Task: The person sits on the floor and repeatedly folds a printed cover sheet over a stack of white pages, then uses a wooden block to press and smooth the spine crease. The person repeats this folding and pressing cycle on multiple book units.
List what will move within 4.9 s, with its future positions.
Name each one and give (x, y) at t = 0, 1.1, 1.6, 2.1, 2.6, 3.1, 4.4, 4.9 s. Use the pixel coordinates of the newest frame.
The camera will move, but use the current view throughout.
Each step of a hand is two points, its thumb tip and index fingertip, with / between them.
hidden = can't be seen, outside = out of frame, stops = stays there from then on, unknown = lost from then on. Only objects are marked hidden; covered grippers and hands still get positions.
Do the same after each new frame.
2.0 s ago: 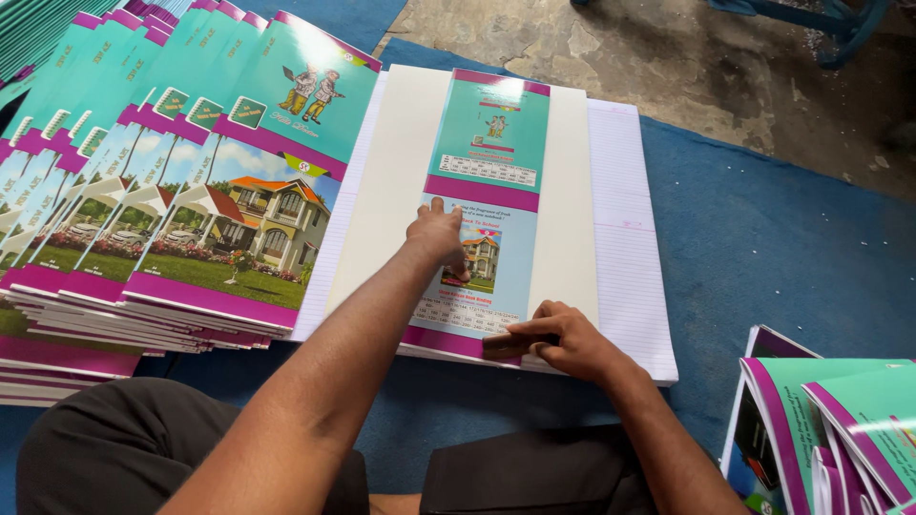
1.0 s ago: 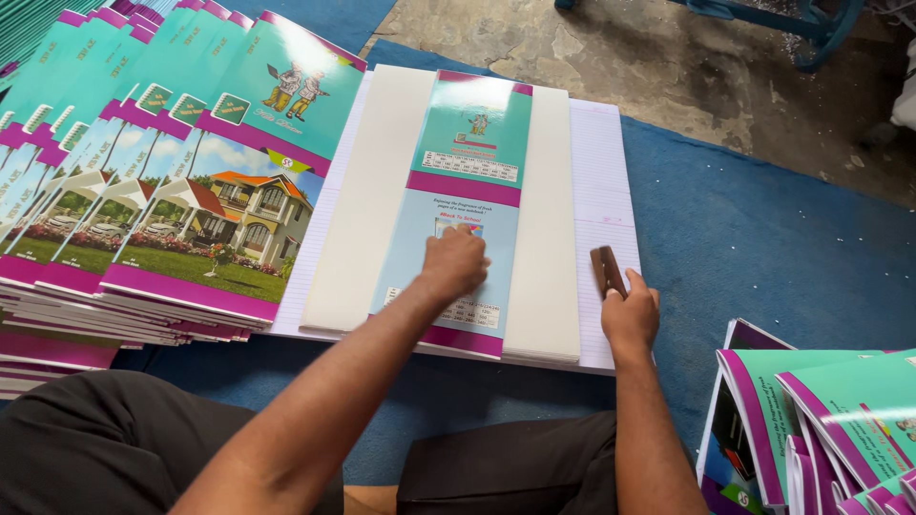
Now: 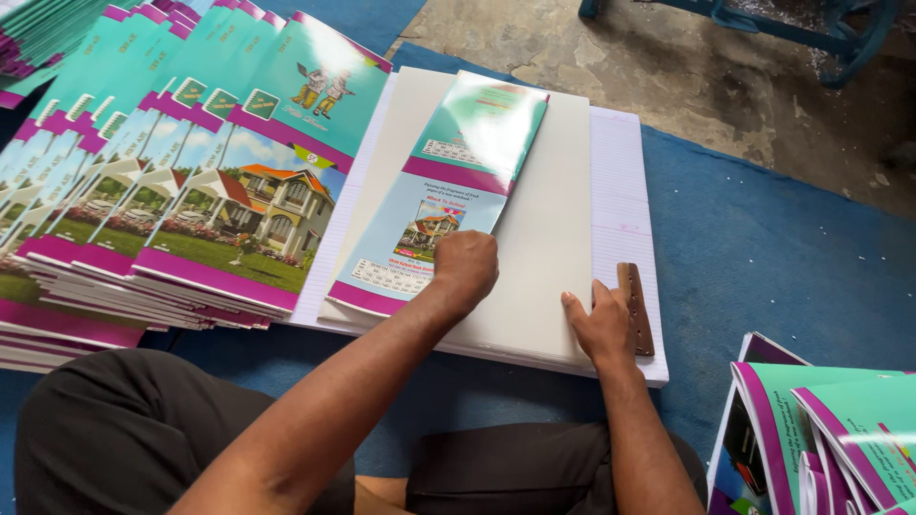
notebook sheets with printed cover: (449, 185) (378, 137) (302, 150) (289, 153) (284, 154) (269, 152) stops
notebook sheets with printed cover: (522, 236) (522, 236) (522, 236) (522, 236) (522, 236) (522, 236) (427, 192) (430, 192)
left hand: (485, 258)/(479, 259) (340, 147)/(331, 143) (234, 165)/(243, 143) (243, 205)/(219, 166) (235, 200)/(220, 166) (369, 264)/(347, 234) (351, 225)/(345, 234) (343, 224)/(344, 230)
right hand: (567, 295)/(591, 289) (568, 300)/(599, 288) (567, 298)/(598, 287) (568, 297)/(601, 283) (570, 294)/(606, 285) (568, 293)/(602, 283) (594, 278)/(594, 269) (584, 283)/(580, 275)

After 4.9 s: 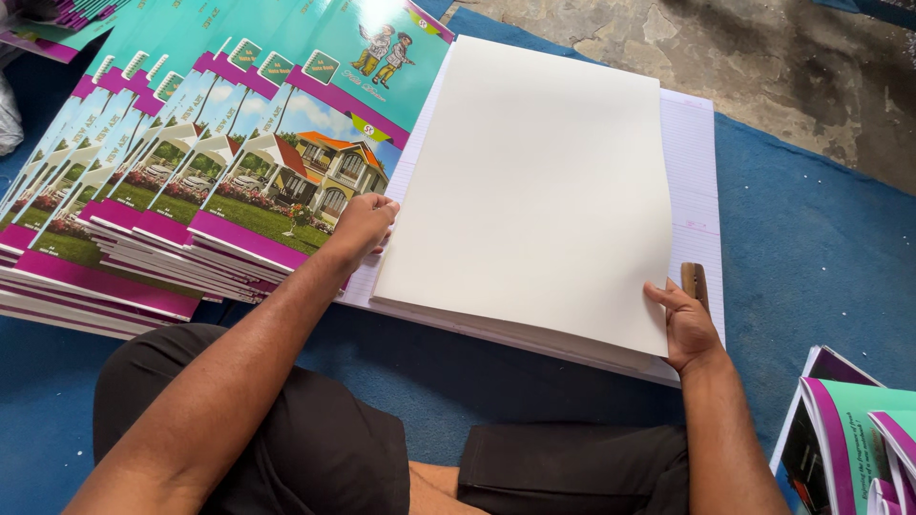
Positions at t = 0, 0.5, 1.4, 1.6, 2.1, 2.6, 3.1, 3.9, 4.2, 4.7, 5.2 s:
notebook sheets with printed cover: (537, 186) (539, 189) (535, 188) (534, 188) (536, 191) (537, 191) (536, 191) (540, 192) (550, 193) (587, 205) (599, 198)
left hand: (398, 206)/(397, 212) (399, 200)/(399, 211) (414, 223)/(405, 210) (414, 229)/(411, 224) (410, 259)/(406, 261) (404, 258)/(407, 254) (406, 258)/(410, 260) (418, 258)/(412, 240) (423, 245)/(416, 230) (463, 261)/(442, 241) (464, 252)/(484, 219)
right hand: (649, 284)/(640, 274) (653, 283)/(636, 274) (642, 287)/(641, 274) (641, 288)/(638, 275) (641, 290)/(637, 278) (637, 292)/(636, 278) (637, 290)/(634, 276) (663, 288)/(661, 273) (685, 283)/(682, 267) (733, 276)/(719, 258) (718, 258)/(721, 221)

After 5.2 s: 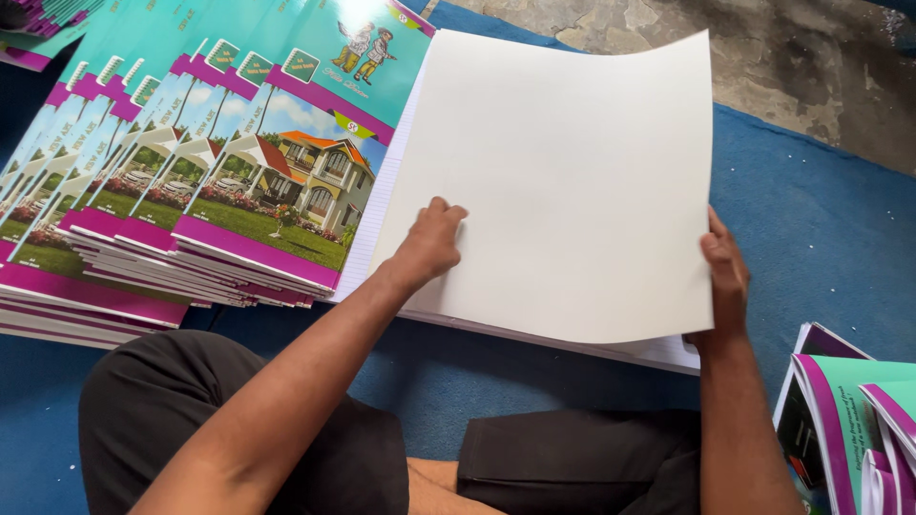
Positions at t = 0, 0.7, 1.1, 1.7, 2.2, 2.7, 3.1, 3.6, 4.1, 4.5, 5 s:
notebook sheets with printed cover: (580, 186) (569, 146) (521, 136) (516, 146) (511, 152) (509, 154) (508, 155) (510, 162) stops
left hand: (446, 246)/(465, 211) (476, 182)/(475, 219) (481, 187)/(479, 200) (469, 189)/(462, 193) (454, 199)/(435, 183) (436, 190)/(431, 180) (436, 193)/(431, 179) (478, 215)/(482, 199) (477, 231)/(483, 195) (497, 244)/(492, 192) (494, 252)/(495, 185)
right hand: (696, 242)/(700, 205) (520, 235)/(528, 198) (470, 231)/(482, 212) (508, 172)/(538, 121) (496, 182)/(526, 137) (490, 186)/(522, 139) (489, 188)/(521, 143) (493, 192)/(516, 151) (495, 194)/(518, 158) (505, 194)/(534, 157) (588, 206)/(588, 188)

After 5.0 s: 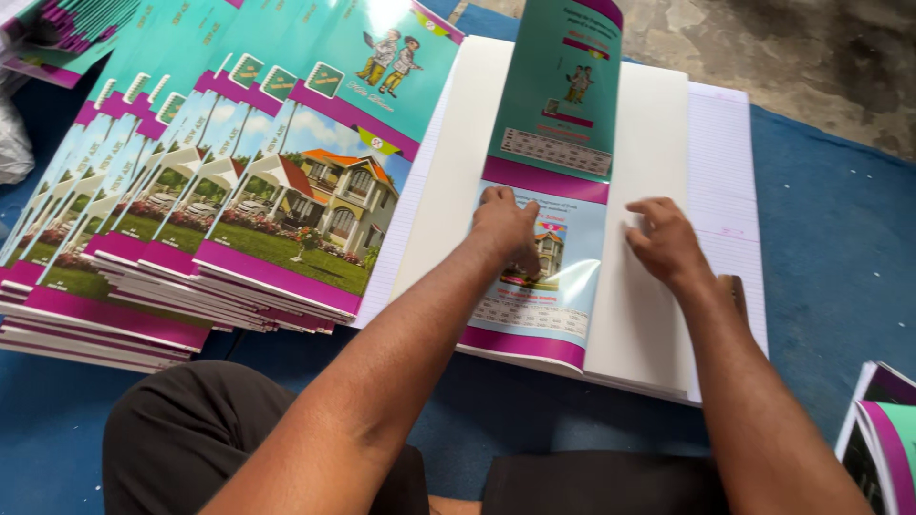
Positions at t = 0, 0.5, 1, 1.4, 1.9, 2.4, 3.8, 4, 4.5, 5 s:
brown wooden block: (734, 303) (742, 332) (719, 275) (594, 253) (602, 199) (605, 143) (615, 80) (612, 92) (602, 145) (595, 215)
right hand: (631, 229)/(630, 208) (727, 313)/(756, 302) (708, 282)/(716, 270) (601, 266)/(584, 232) (607, 219)/(596, 186) (612, 164)/(605, 134) (619, 101)/(620, 73) (614, 114)/(610, 87) (607, 165)/(601, 134) (602, 228)/(587, 196)

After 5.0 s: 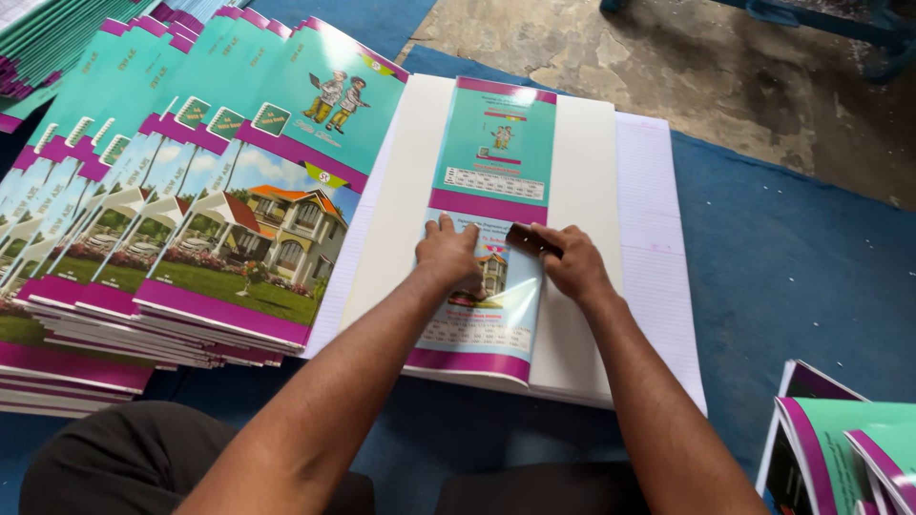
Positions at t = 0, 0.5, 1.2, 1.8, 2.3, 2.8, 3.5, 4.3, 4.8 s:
brown wooden block: (540, 245) (536, 311) (535, 382) (621, 335) (671, 343) (679, 359) stops
notebook sheets with printed cover: (488, 215) (487, 219) (489, 221) (489, 219) (491, 227) (485, 226) (453, 207) (327, 182) (292, 185)
left hand: (481, 300)/(472, 227) (479, 299)/(472, 224) (481, 298)/(473, 225) (476, 281)/(473, 254) (543, 318)/(513, 281) (530, 322)/(511, 265) (466, 254)/(459, 260) (244, 199)/(242, 199) (204, 224)/(202, 218)
right hand: (551, 255)/(536, 226) (549, 319)/(528, 290) (553, 387)/(520, 362) (623, 338)/(624, 297) (678, 353)/(684, 328) (605, 344)/(613, 314) stops

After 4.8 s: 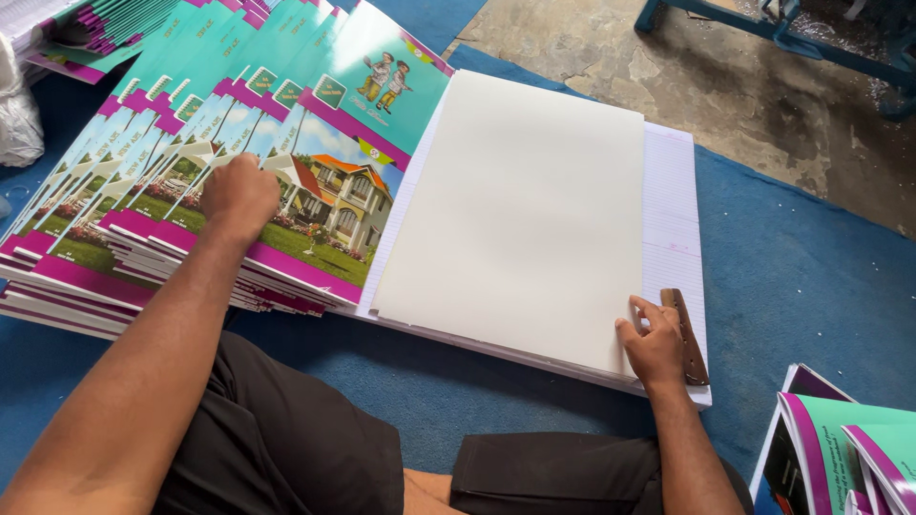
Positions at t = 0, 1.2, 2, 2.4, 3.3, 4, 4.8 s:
notebook sheets with printed cover: (343, 150) (341, 159) (335, 155) (325, 151) stops
notebook sheets with printed cover: (522, 216) (522, 216) (522, 216) (522, 216) (522, 216) (529, 216) (546, 218)
left hand: (262, 177)/(258, 172) (301, 199)/(228, 175) (291, 193)/(254, 183) (281, 192)/(229, 175) (413, 243)/(388, 224) (423, 269)/(398, 236) (428, 244)/(417, 227)
right hand: (621, 322)/(634, 298) (622, 323)/(633, 299) (623, 323)/(634, 300) (622, 320)/(636, 300) (616, 315)/(649, 310) (634, 306)/(651, 292) (676, 290)/(666, 277)

